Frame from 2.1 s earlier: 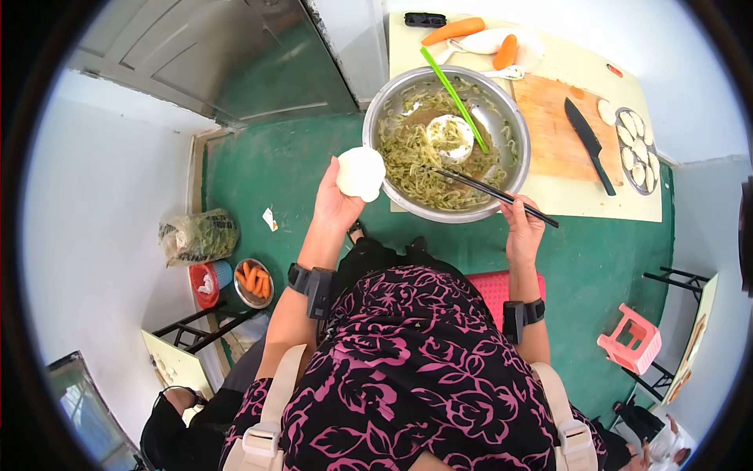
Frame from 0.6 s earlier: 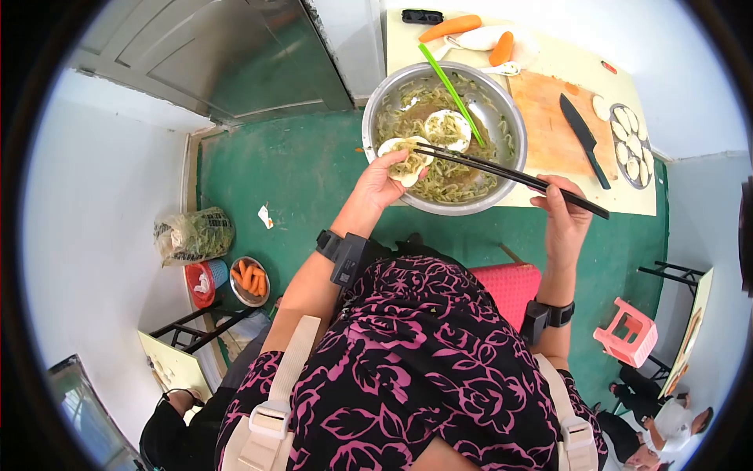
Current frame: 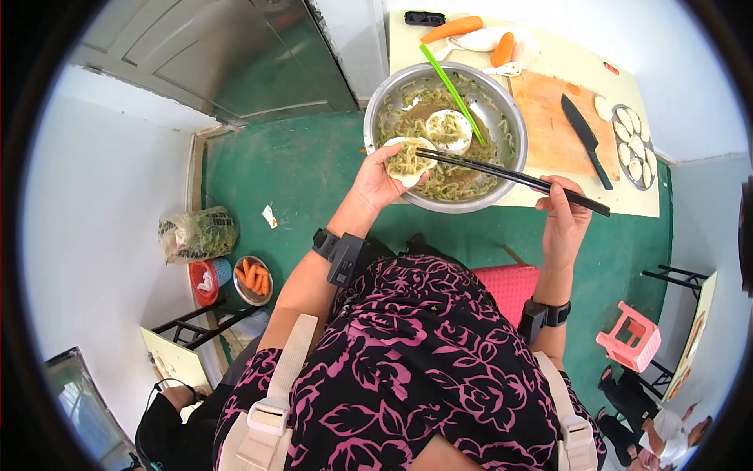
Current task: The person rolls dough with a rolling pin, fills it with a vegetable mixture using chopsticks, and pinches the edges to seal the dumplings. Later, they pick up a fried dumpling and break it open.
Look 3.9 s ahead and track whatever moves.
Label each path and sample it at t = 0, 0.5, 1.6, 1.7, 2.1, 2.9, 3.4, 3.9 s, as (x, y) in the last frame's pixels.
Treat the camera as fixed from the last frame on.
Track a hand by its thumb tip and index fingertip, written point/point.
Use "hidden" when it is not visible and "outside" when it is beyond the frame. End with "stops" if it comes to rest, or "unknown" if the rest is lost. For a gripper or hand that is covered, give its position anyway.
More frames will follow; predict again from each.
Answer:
white dough dumpling wrapper: (409, 160) (410, 163) (408, 163) (406, 161) (400, 156) (401, 163) (400, 159) (390, 169)
pair of black chopsticks: (511, 178) (496, 187) (495, 186) (500, 187) (469, 202) (451, 215) (456, 215) (526, 184)
left hand: (399, 145)/(416, 139) (404, 151)/(415, 143) (398, 152)/(410, 144) (394, 152)/(408, 143) (392, 150)/(401, 138) (395, 157)/(402, 143) (394, 156)/(399, 138) (383, 162)/(392, 149)
right hand: (553, 185)/(552, 177) (533, 195)/(532, 186) (527, 189)/(524, 181) (535, 193)/(534, 184) (478, 222)/(477, 216) (462, 241)/(462, 234) (468, 237)/(467, 233) (539, 186)/(539, 179)

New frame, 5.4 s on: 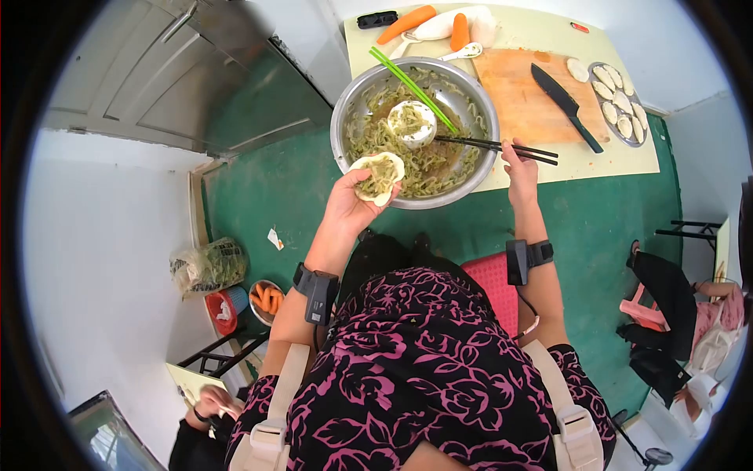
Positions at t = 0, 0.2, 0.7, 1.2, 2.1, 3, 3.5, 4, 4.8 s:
white dough dumpling wrapper: (378, 177) (380, 177) (384, 177) (399, 195) (355, 370) (328, 399) (334, 410) (342, 406) (344, 400)
left hand: (368, 172)/(378, 155) (369, 170)/(382, 155) (369, 169)/(389, 153) (393, 190)/(400, 168) (350, 376)/(354, 353) (328, 400)/(322, 376) (342, 413)/(332, 396) (332, 406)/(335, 390) (346, 396)/(340, 380)
right hand: (505, 151)/(509, 146) (493, 174)/(496, 170) (424, 206)/(424, 193) (415, 200)/(416, 198) (381, 371)/(374, 360) (350, 398)/(344, 393) (348, 405)/(333, 390) (357, 399)/(349, 393) (356, 402)/(348, 392)

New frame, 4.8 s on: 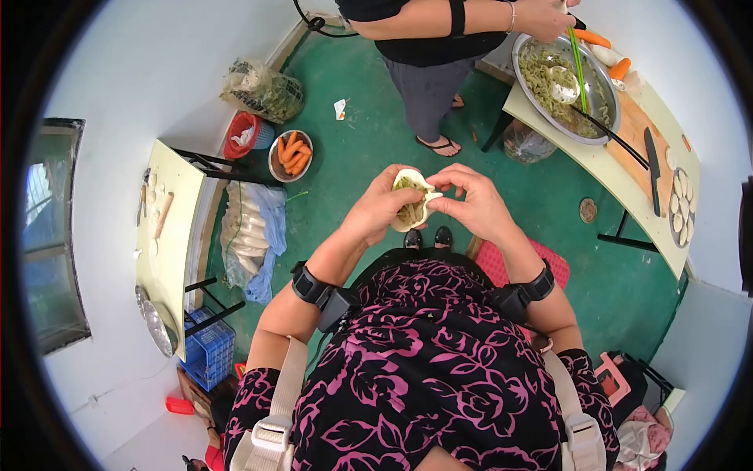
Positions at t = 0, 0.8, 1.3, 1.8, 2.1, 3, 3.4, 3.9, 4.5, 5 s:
white dough dumpling wrapper: (412, 199) (416, 194) (418, 198) (418, 201) (423, 203) (432, 207) (435, 207) (434, 202) (441, 204) (443, 201)
left hand: (421, 193)/(422, 177) (418, 183)/(421, 177) (419, 187)/(422, 181) (427, 192)/(429, 187) (430, 198)/(430, 189) (436, 197)/(440, 189) (437, 197)/(437, 181) (431, 189)/(437, 186) (438, 197)/(443, 186) (440, 186)/(444, 178)
right hand: (432, 204)/(431, 187) (435, 204)/(441, 188) (434, 203)/(437, 185) (437, 205)/(445, 194) (438, 208)/(437, 184) (442, 213)/(449, 183) (443, 215)/(448, 196) (447, 214)/(457, 210) (448, 208)/(455, 183) (452, 208)/(462, 203)

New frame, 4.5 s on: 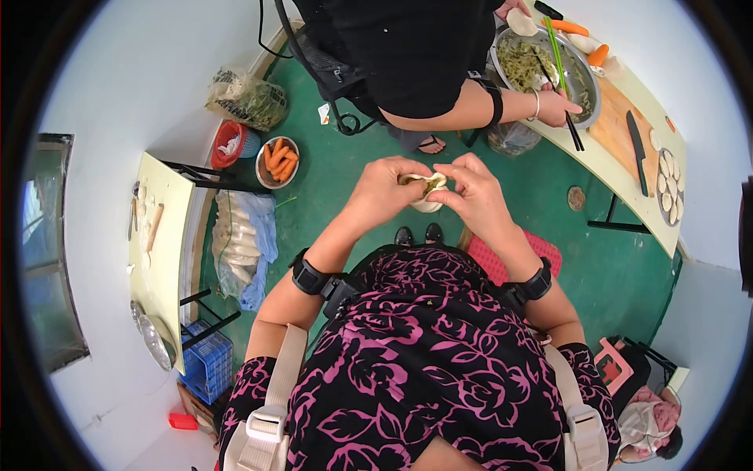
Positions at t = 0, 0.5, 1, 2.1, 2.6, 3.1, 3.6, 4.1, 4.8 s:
white dough dumpling wrapper: (428, 191) (430, 187) (430, 184) (438, 192) (440, 169) (434, 169) (436, 180) (439, 185) (437, 172)
left hand: (425, 184)/(429, 174) (426, 172)/(429, 166) (429, 172)/(429, 162) (436, 180)/(433, 158) (442, 165)/(447, 143) (429, 151)/(439, 143) (440, 162)/(447, 160) (437, 160)/(452, 160) (419, 153)/(438, 143)
right hand: (435, 194)/(441, 169) (439, 193)/(448, 187) (439, 190)/(449, 179) (442, 195)/(448, 179) (454, 168)/(454, 164) (451, 169)/(453, 161) (449, 183)/(452, 176) (455, 181)/(455, 165) (457, 176)/(461, 158)

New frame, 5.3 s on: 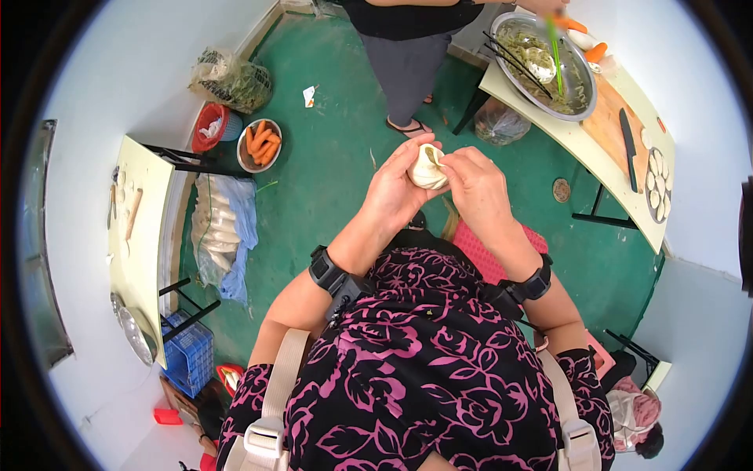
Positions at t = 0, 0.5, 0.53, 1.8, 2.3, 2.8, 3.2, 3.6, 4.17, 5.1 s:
white dough dumpling wrapper: (428, 167) (425, 185) (425, 187) (441, 192) (444, 174) (429, 161) (431, 161) (434, 166) (420, 148) (221, 199)
left hand: (413, 144)/(431, 135) (423, 162)/(434, 159) (424, 163)/(435, 159) (441, 175)/(458, 172) (424, 152)/(446, 152) (418, 126)/(444, 135) (423, 129)/(445, 135) (423, 132)/(450, 142) (407, 119)/(432, 125) (202, 201)/(218, 180)
right hand: (448, 168)/(445, 160) (443, 182)/(445, 169) (444, 182)/(447, 167) (452, 187)/(450, 172) (467, 170)/(465, 162) (447, 165)/(439, 147) (450, 163)/(449, 141) (452, 167)/(450, 159) (442, 152)/(441, 134) (253, 192)/(244, 178)

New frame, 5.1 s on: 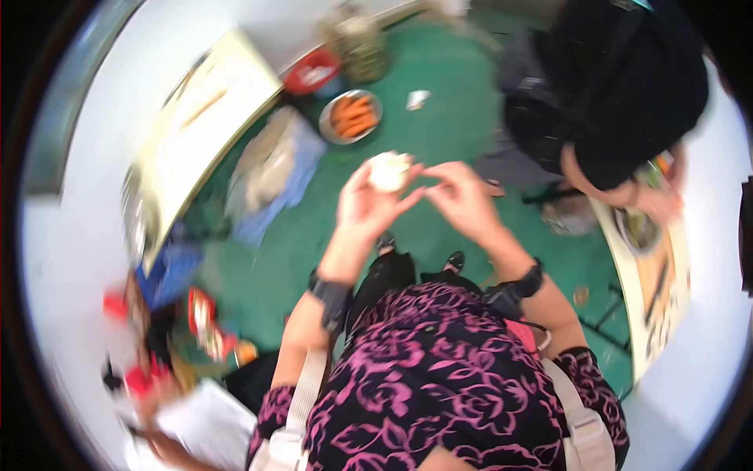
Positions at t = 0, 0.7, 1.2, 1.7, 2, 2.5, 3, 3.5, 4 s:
white dough dumpling wrapper: (388, 172) (656, 261) (662, 232) (660, 234) (659, 234) (663, 237) (663, 236) (658, 225) (663, 225)
left hand: (366, 160)/(395, 152) (665, 252)/(662, 258) (669, 235)/(667, 227) (666, 223)/(661, 231) (665, 223)/(661, 229) (667, 226)/(663, 238) (668, 225)/(664, 237) (666, 223)/(661, 222) (663, 233)/(666, 219)
right hand: (430, 190)/(428, 171) (618, 288)/(617, 283) (660, 243)/(661, 239) (662, 245)/(664, 239) (662, 242)/(661, 241) (667, 247)/(669, 243) (666, 244)/(668, 242) (669, 249)/(674, 244) (660, 244)/(658, 238)

